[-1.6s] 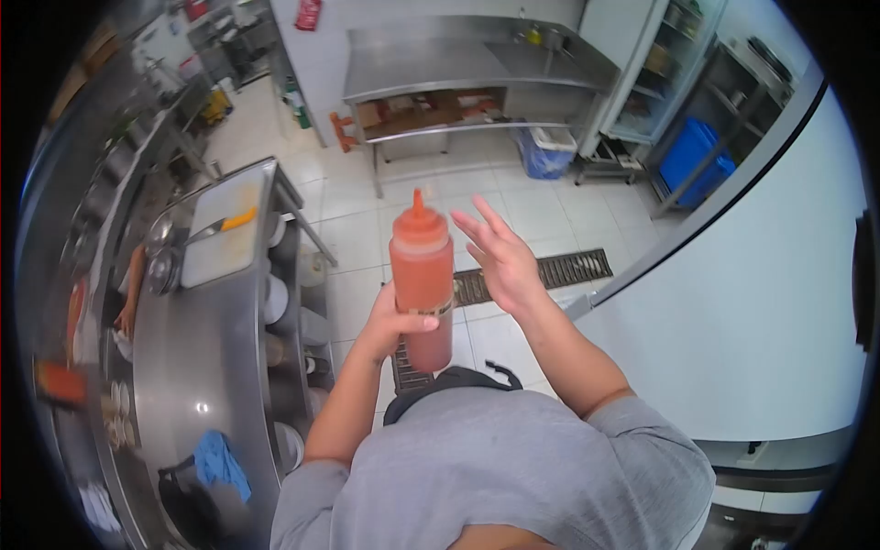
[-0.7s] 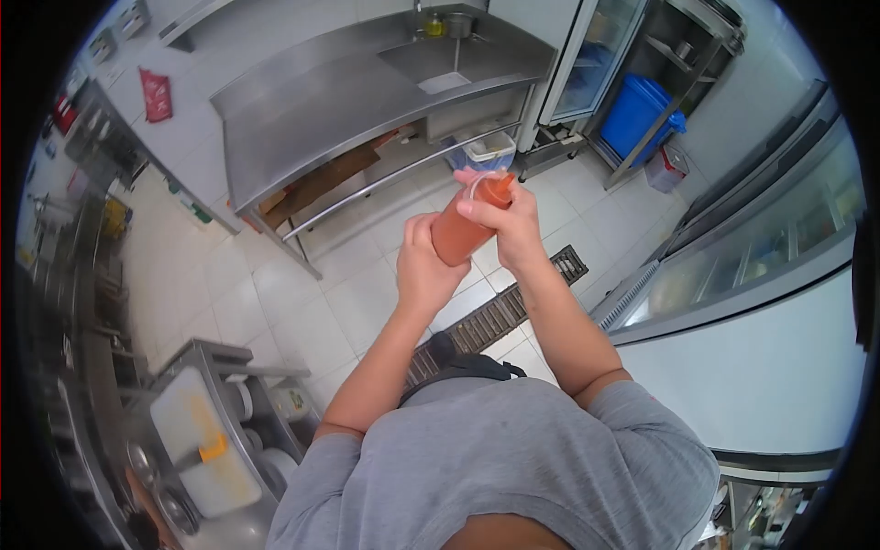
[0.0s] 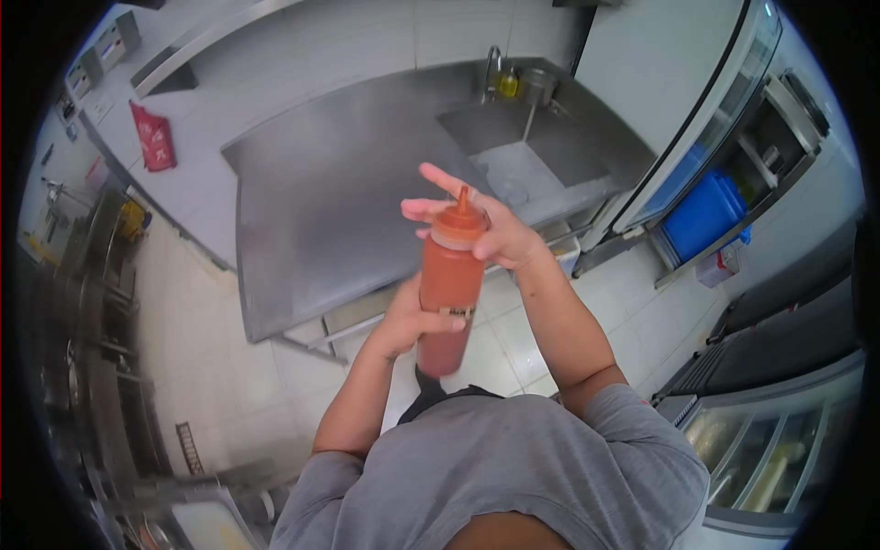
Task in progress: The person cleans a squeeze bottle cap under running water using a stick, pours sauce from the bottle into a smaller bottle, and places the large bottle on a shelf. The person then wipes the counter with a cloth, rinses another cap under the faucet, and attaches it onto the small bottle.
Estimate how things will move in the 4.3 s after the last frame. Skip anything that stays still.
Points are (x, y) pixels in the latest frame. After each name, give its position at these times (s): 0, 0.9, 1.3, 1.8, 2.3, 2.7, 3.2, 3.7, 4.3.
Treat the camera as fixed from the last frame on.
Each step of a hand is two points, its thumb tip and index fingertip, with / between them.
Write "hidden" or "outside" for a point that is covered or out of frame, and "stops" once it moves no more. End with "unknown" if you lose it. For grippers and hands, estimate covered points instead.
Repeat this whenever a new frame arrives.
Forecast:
large squeeze bottle of red sauce: (448, 296) (453, 117) (461, 118) (467, 115) (472, 117) (483, 114) (470, 111) (472, 115) (454, 119)
clear nozzle cap: (461, 221) (447, 86) (456, 91) (452, 92) (455, 93) (468, 88) (452, 88) (481, 67) (499, 101)
left hand: (462, 315)/(453, 272) (465, 122)/(444, 117) (472, 125)/(446, 118) (476, 119)/(449, 111) (484, 121)/(455, 118) (495, 115)/(476, 118) (484, 113)/(457, 113) (486, 117)/(463, 117) (470, 123)/(446, 121)
right hand: (459, 239)/(433, 174) (460, 78)/(460, 78) (457, 90)/(448, 82) (467, 94)/(464, 97) (468, 90)/(471, 88) (482, 83)/(458, 80) (469, 86)/(457, 78) (492, 64)/(475, 67) (499, 106)/(504, 88)

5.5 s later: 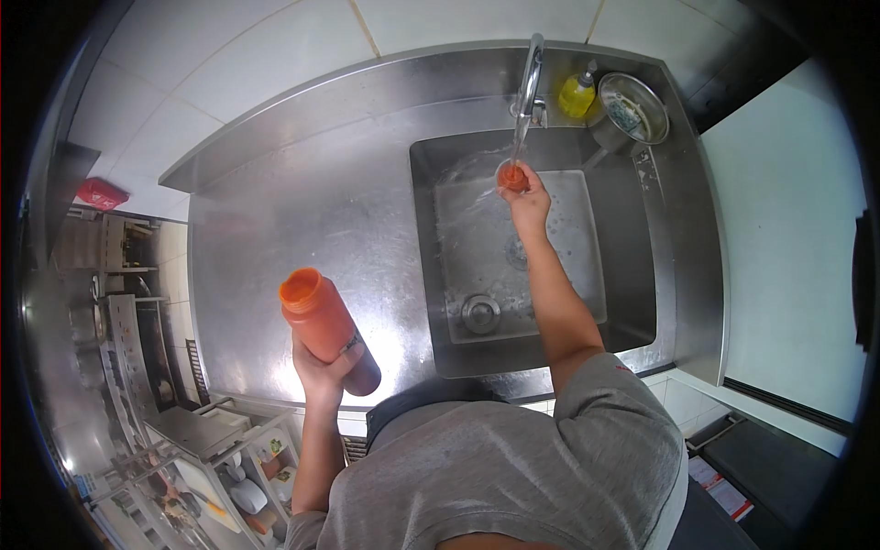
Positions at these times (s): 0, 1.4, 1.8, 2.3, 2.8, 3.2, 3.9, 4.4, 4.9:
large squeeze bottle of red sauce: (329, 330) (303, 327) stops
clear nozzle cap: (513, 177) (512, 187) (499, 191) (493, 152) (500, 158) (495, 152) (499, 161) stops
thin wooden stick: hidden hidden (358, 355) (413, 236) (483, 148) (481, 145) (501, 145) (517, 146) (513, 151)
left hand: (357, 347)/(330, 318) (320, 359)/(296, 352) (355, 365)/(354, 355) (407, 252)/(413, 251) (483, 163)/(476, 153) (481, 154)/(477, 148) (505, 175)/(489, 131) (515, 187)/(490, 149) (515, 188)/(489, 148)
right hand: (498, 190)/(518, 164) (526, 180)/(506, 181) (514, 183)/(494, 185) (481, 163)/(502, 145) (482, 174)/(504, 153) (492, 153)/(493, 142) (505, 136)/(498, 146) (525, 132)/(530, 123) (516, 137)/(519, 131)

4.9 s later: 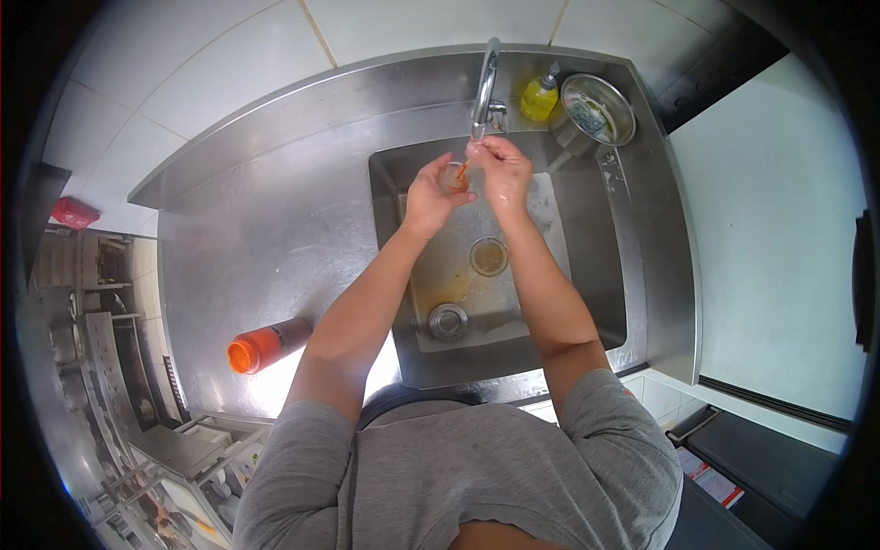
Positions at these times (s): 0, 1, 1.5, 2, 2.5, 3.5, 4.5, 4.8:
clear nozzle cap: (455, 177) (457, 179) (451, 178) (461, 185) (459, 188) (447, 186) (436, 193) (435, 199)
thin wooden stick: (469, 161) (474, 167) (472, 164) (478, 166) (478, 166) (482, 173) (480, 183) (485, 181)
left hand: (473, 198)/(447, 157) (474, 202)/(452, 156) (468, 195)/(445, 158) (480, 191)/(468, 174) (436, 163)/(466, 174) (435, 168)/(441, 166) (453, 223)/(424, 159) (457, 237)/(424, 165)
right hand: (472, 146)/(476, 140) (477, 149)/(480, 145) (485, 147)/(491, 149) (479, 145)/(482, 145) (491, 143)/(492, 148) (500, 168)/(511, 170) (492, 185)/(518, 167) (510, 175)/(526, 151)

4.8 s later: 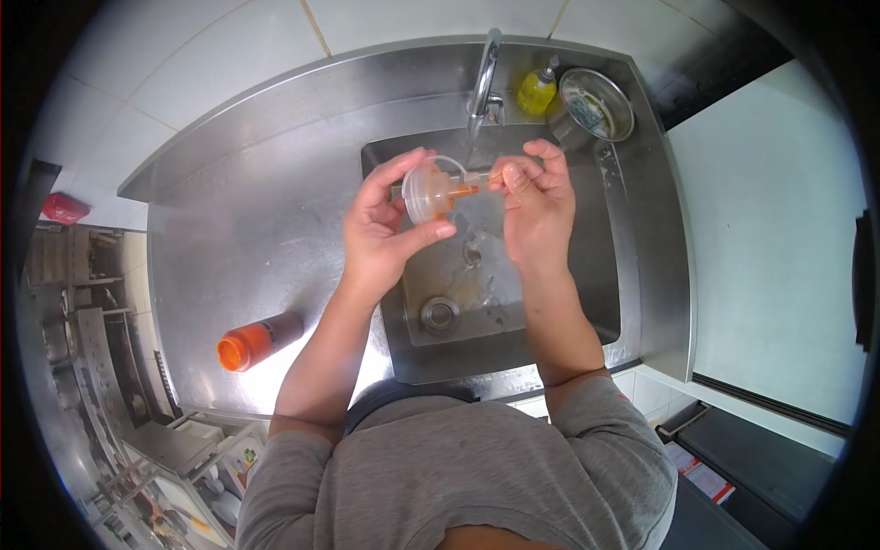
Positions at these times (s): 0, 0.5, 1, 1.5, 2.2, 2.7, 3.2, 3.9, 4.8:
clear nozzle cap: (432, 192) (439, 200) (444, 202) (446, 198) (457, 171) (482, 139) (469, 159) (451, 163) (456, 172)
thin wooden stick: (484, 175) (490, 181) (490, 192) (503, 173) (499, 154) (517, 165) (514, 163) (476, 145) (483, 154)
left hand: (454, 232)/(421, 156) (462, 236)/(429, 166) (465, 236)/(438, 167) (474, 235)/(436, 155) (485, 205)/(468, 133) (496, 166)/(466, 100) (465, 146)/(456, 145) (467, 187)/(454, 149) (439, 154)/(451, 149)
right hand: (510, 169)/(527, 145) (521, 174)/(531, 162) (515, 184)/(532, 175) (537, 173)/(558, 170) (513, 146)/(524, 143) (538, 160)/(548, 155) (533, 156)/(548, 151) (486, 133)/(494, 116) (500, 133)/(505, 125)

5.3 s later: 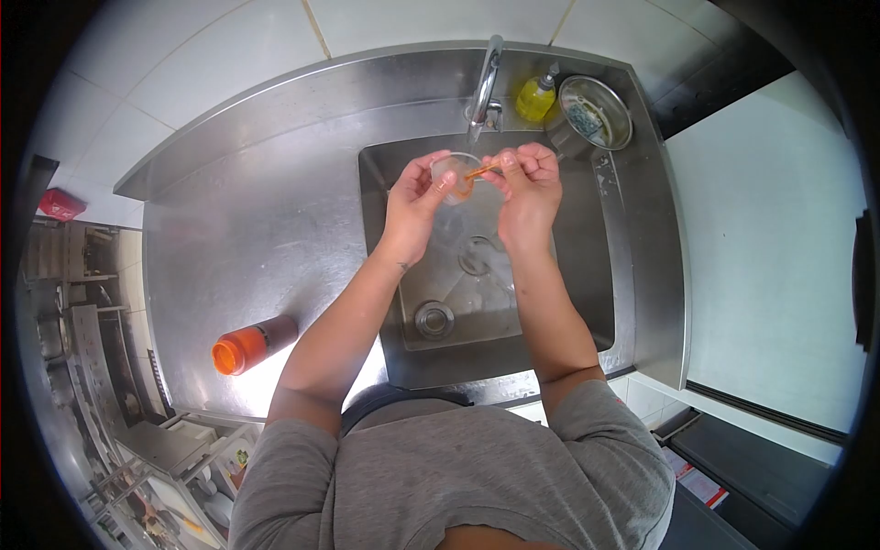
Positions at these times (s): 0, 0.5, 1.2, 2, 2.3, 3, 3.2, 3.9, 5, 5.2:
clear nozzle cap: (455, 180) (449, 180) (445, 175) (439, 189) (418, 234) (371, 336) (372, 344) (461, 359) (536, 344) (543, 345)
thin wooden stick: (484, 169) (472, 162) (467, 166) (460, 172) (446, 210) (383, 329) (389, 339) (501, 344) (604, 331) (609, 330)
left hand: (452, 172)/(446, 155) (435, 156)/(450, 173) (434, 147)/(441, 162) (415, 166)/(443, 179) (385, 208)/(423, 213) (328, 303)/(380, 318) (332, 313)/(379, 328) (400, 347)/(466, 317) (539, 379)/(525, 283) (549, 381)/(530, 281)
right hand: (505, 154)/(517, 148) (479, 149)/(489, 132) (464, 148)/(459, 141) (474, 150)/(477, 150) (471, 186)/(476, 186) (386, 301)/(398, 298) (393, 320)/(405, 320) (509, 326)/(527, 320) (650, 304)/(639, 309) (658, 300)/(643, 310)

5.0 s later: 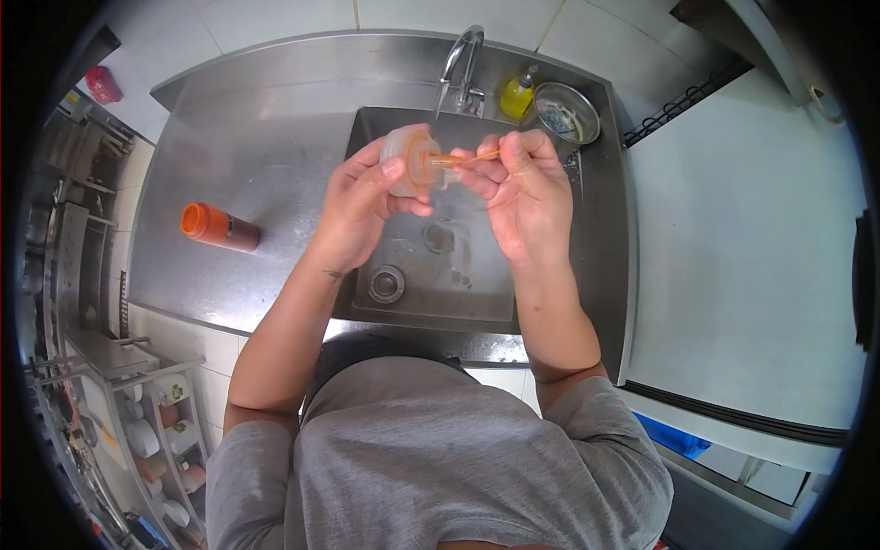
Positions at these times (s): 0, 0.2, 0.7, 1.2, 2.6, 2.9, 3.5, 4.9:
clear nozzle cap: (415, 161) (420, 161) (424, 161) (424, 166) (422, 170) (400, 165) (381, 146) (405, 146)
thin wooden stick: (474, 158) (480, 159) (483, 162) (483, 163) (501, 171) hidden hidden (444, 118)
left hand: (400, 154)/(422, 131) (406, 153)/(426, 129) (416, 160)/(433, 134) (409, 160)/(439, 142) (405, 154)/(435, 148) (365, 137)/(425, 149) (354, 129)/(395, 139) (380, 126)/(418, 143)
right hand: (515, 136)/(508, 146) (524, 137)/(513, 148) (525, 141)/(515, 153) (520, 138)/(508, 146) (509, 129)/(513, 142) (463, 114)/(466, 121) (443, 96)/(435, 103) (468, 99)/(453, 103)

